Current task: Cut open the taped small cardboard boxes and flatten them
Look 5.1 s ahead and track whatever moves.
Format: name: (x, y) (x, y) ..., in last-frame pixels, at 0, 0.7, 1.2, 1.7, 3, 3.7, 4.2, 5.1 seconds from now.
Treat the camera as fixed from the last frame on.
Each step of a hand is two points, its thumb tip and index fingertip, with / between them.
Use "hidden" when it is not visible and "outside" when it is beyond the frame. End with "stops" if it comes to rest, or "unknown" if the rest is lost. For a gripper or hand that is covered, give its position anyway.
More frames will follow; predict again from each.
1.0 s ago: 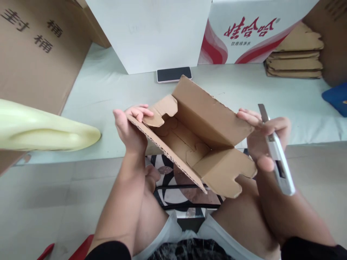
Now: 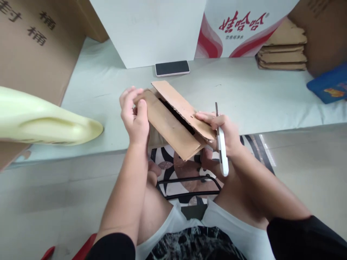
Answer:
white utility knife: (222, 146) (220, 140) (216, 139) (235, 125) (275, 118) (277, 117) (276, 113) (276, 130)
small brown cardboard box: (175, 121) (172, 118) (173, 78) (199, 102) (205, 99) stops
left hand: (145, 97)/(142, 93) (148, 105)/(152, 103) (128, 93)/(134, 99) (176, 115)/(175, 119) (196, 123)/(203, 119) stops
right hand: (195, 147)/(207, 134) (207, 146)/(212, 127) (198, 137)/(210, 124) (216, 117)/(226, 106) (216, 99)/(218, 102) (220, 103)/(227, 115) (219, 105)/(226, 116) (219, 105)/(227, 122)

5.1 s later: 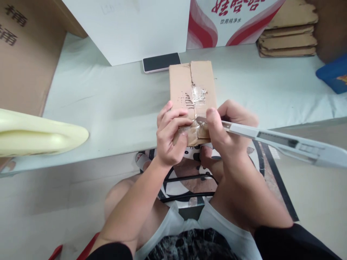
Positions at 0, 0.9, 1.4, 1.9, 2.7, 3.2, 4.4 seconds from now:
white utility knife: (277, 141) (264, 136) (266, 126) (265, 125) (263, 127) (261, 127) (265, 125)
left hand: (185, 131)/(193, 125) (200, 142)/(191, 119) (199, 139)/(195, 127) (198, 140)/(195, 122) (202, 140)/(197, 125) (205, 141)/(195, 124) (202, 137)/(196, 128)
right hand: (208, 108)/(217, 127) (216, 108)/(219, 124) (208, 104)/(217, 121) (216, 98)/(220, 120) (209, 104)/(220, 121) (205, 105)/(217, 120) (218, 100)/(223, 120)

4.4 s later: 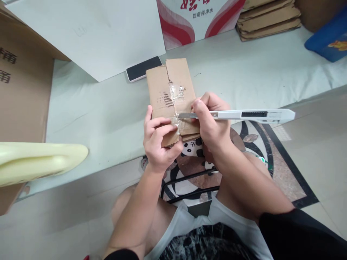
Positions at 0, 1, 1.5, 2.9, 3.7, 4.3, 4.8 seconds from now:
white utility knife: (240, 116) (238, 116) (237, 115) (242, 107) (258, 116) (246, 124) (235, 116)
left hand: (184, 137)/(177, 130) (183, 135)/(177, 130) (185, 137)/(177, 129) (183, 138)/(174, 125) (177, 136)/(171, 122) (178, 136)/(170, 124) (179, 134)/(174, 127)
right hand: (191, 99)/(201, 117) (187, 102)/(197, 119) (188, 104)/(199, 122) (193, 93)/(199, 120) (198, 116)/(199, 115) (191, 136)/(205, 129) (183, 126)/(197, 117)

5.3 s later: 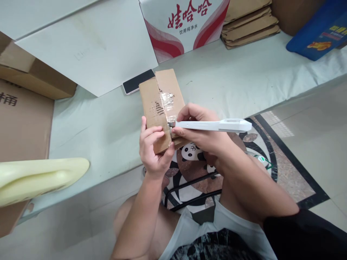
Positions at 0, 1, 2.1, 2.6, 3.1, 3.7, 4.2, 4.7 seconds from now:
white utility knife: (211, 126) (243, 112) (198, 120) (198, 122) (205, 113) (231, 104) (235, 103) (223, 108)
small brown cardboard box: (163, 108) (148, 107) (150, 108) (147, 111) (158, 103) (148, 116) (161, 118) (151, 137)
left hand: (173, 143)/(167, 135) (118, 142)/(121, 121) (136, 135)/(136, 122) (137, 141)/(135, 125) (150, 130)/(141, 130) (130, 147)/(137, 128) unknown
right hand: (169, 131)/(180, 125) (208, 90)/(214, 98) (178, 125)/(189, 112) (179, 128)/(188, 113) (187, 107)/(205, 102) (212, 87)/(214, 99) (211, 94)/(221, 97) (203, 98)/(213, 101)

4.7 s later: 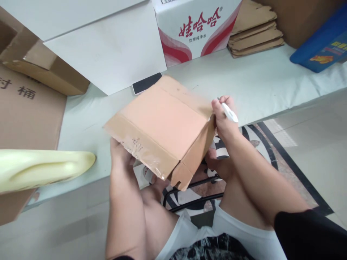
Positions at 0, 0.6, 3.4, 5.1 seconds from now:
white utility knife: (228, 111) (221, 116) (23, 102) (200, 150)
small brown cardboard box: (165, 130) (151, 115) (240, 37) (240, 37)
small brown cardboard box: (50, 68) (50, 68) (15, 102) (118, 139)
left hand: (128, 124)/(132, 124) (120, 126)/(122, 125) (67, 146)/(77, 156) (97, 132)/(99, 125)
right hand: (209, 101)/(218, 104) (201, 108)/(215, 107) (17, 119)/(35, 114) (203, 151)/(172, 140)

